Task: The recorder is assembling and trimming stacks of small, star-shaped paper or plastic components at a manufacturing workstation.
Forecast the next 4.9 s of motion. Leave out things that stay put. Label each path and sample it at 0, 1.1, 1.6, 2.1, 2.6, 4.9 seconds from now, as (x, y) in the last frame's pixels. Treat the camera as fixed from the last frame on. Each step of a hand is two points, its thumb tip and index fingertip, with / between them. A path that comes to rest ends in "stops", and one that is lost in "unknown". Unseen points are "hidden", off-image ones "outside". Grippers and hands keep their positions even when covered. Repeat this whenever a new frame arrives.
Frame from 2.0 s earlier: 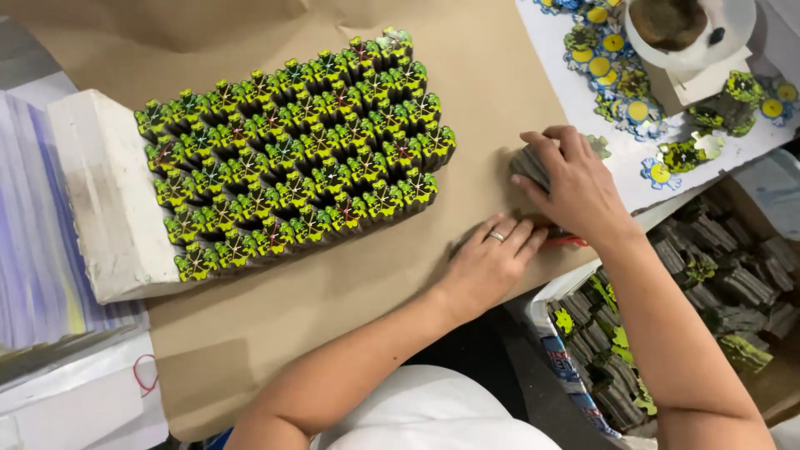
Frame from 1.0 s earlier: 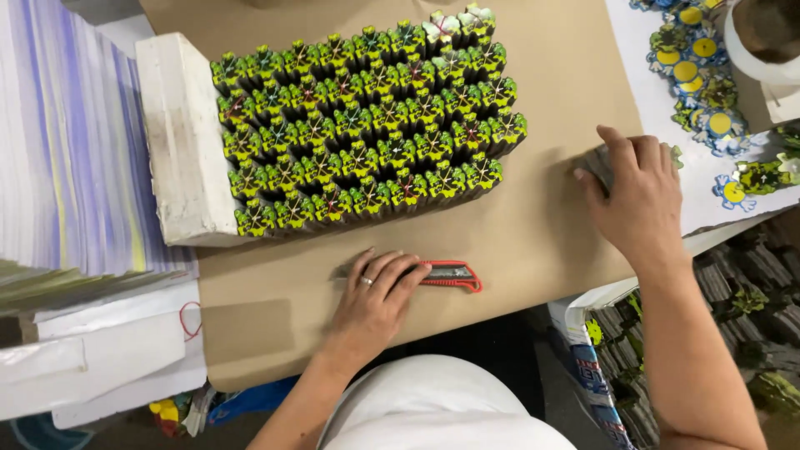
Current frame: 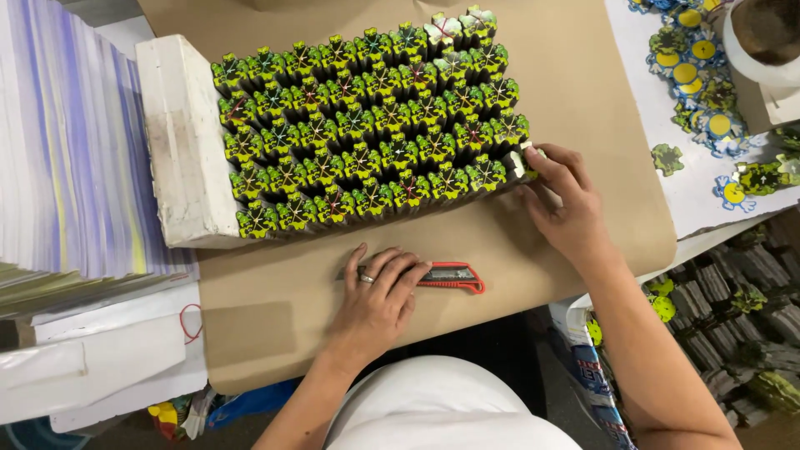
stack of green star-shaped cutouts: (522, 165) (525, 160) (528, 163) (528, 165) (545, 169) (545, 169)
left hand: (412, 295)/(424, 262) (412, 292)/(425, 260) (414, 294)/(426, 261) (424, 294)/(438, 270) (560, 344)/(583, 319) unknown
right hand: (525, 187)/(529, 151) (521, 186)/(527, 148) (520, 190)/(525, 152) (518, 196)/(562, 136) (546, 252)/(582, 222) (494, 275)/(506, 248)

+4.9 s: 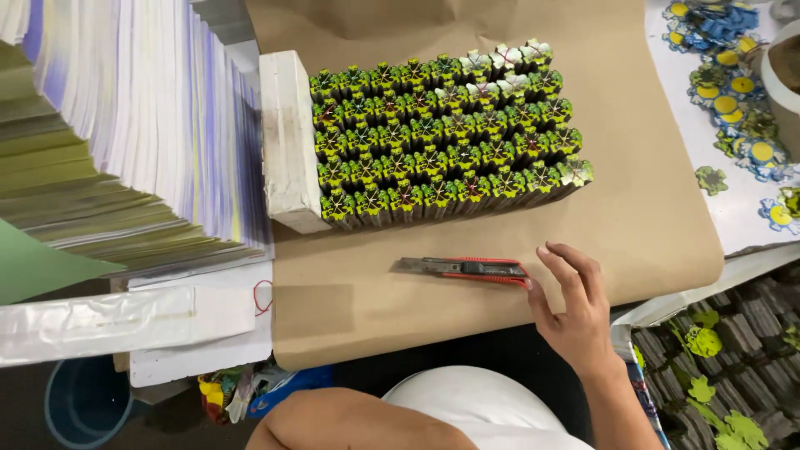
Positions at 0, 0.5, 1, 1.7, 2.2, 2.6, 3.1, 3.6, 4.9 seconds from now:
red utility knife: (464, 269) (464, 269) (464, 276) (672, 207) (668, 230) stops
gray-edged banded stack of cutouts: hidden hidden hidden hidden hidden hidden (439, 325) (501, 329) (418, 316)
right hand: (532, 279)/(545, 249) (538, 279)/(550, 249) (488, 296)/(488, 259) (707, 241)/(743, 223) unknown

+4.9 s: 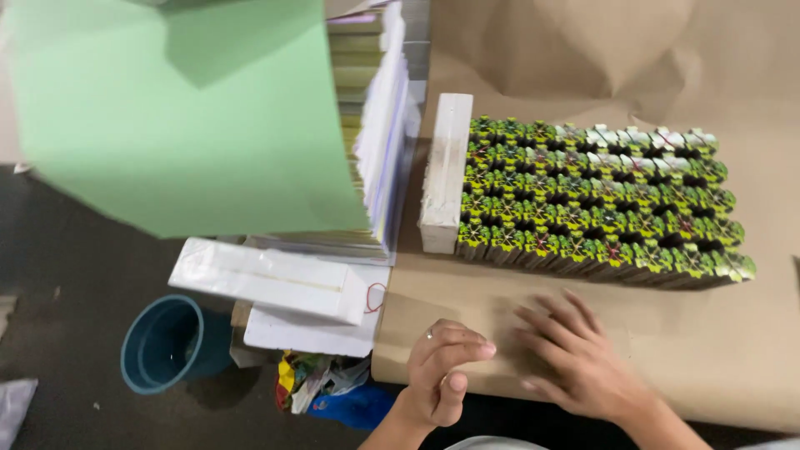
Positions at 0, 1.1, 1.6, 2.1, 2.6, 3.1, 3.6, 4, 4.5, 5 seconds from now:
gray-edged banded stack of cutouts: (535, 350) (543, 334) (542, 336) (547, 331) (547, 342) (545, 341) (550, 345) (553, 348) (542, 347) (542, 352)
left hand: (463, 372)/(484, 348) (530, 352)/(533, 309) (525, 356)/(530, 309) (540, 351)/(539, 307) (534, 361)/(539, 322) (534, 359)/(540, 322) (541, 361)/(543, 324) (542, 363)/(547, 327) (542, 372)/(550, 315) (545, 392)/(560, 320)
right hand: (523, 378)/(511, 319) (548, 358)/(557, 315) (552, 364)/(562, 317) (551, 353)/(566, 322) (550, 364)/(560, 322) (547, 363)/(557, 328) (554, 367)/(559, 327) (560, 367)/(562, 326) (555, 365)/(558, 326) (577, 347)/(571, 334)

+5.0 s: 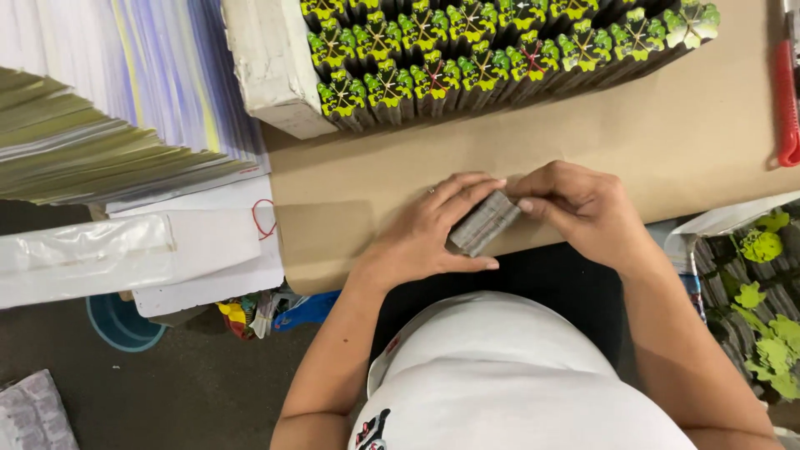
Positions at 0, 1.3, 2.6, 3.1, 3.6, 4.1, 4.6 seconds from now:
gray-edged banded stack of cutouts: (485, 222) (489, 265) (462, 233) (464, 238) (455, 205) (468, 196) (479, 211)
left hand: (493, 267)/(498, 179) (486, 311)/(518, 229) (477, 268)/(477, 189) (483, 283)/(483, 198) (385, 201)/(474, 162) (392, 187)/(482, 171) (479, 230)/(474, 181)
right hand: (528, 202)/(520, 188) (533, 257)/(532, 244) (505, 215)/(493, 204) (503, 224)/(499, 209) (503, 228)/(498, 183) (472, 244)/(497, 158) (491, 238)/(491, 183)

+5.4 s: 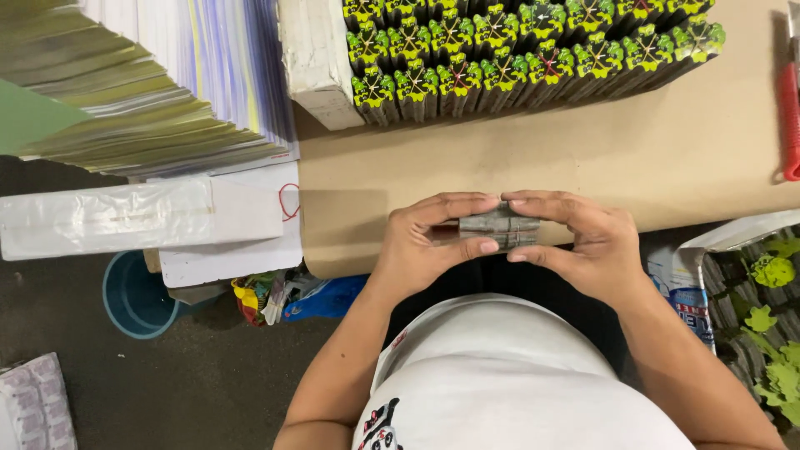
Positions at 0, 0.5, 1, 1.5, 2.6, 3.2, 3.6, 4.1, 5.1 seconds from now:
gray-edged banded stack of cutouts: (499, 229) (511, 219) (512, 210) (513, 213) (514, 219) (509, 217) (506, 215) (507, 211) (505, 208)
left hand: (487, 243)/(489, 201) (505, 247)/(510, 203) (505, 232)/(506, 186) (508, 235)/(507, 186) (505, 237)/(499, 180) (499, 239)/(501, 190) (493, 215)/(490, 184) (495, 240)/(496, 188) (492, 234)/(491, 192)
right hand: (516, 251)/(517, 202) (528, 246)/(531, 209) (524, 232)/(538, 205) (518, 235)/(522, 189) (523, 232)/(524, 193) (519, 235)/(519, 192) (514, 240)/(516, 182) (516, 238)/(520, 182) (511, 231)/(517, 186)

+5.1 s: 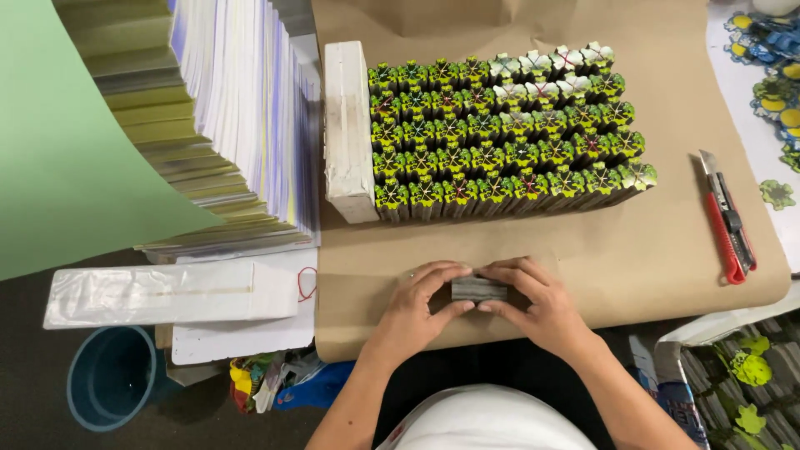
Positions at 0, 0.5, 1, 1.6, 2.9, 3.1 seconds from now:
right hand: (485, 309)/(486, 271) (482, 303)/(484, 271) (482, 312)/(483, 278) (480, 313)/(478, 283) (471, 316)/(476, 283) (473, 315)/(478, 284)

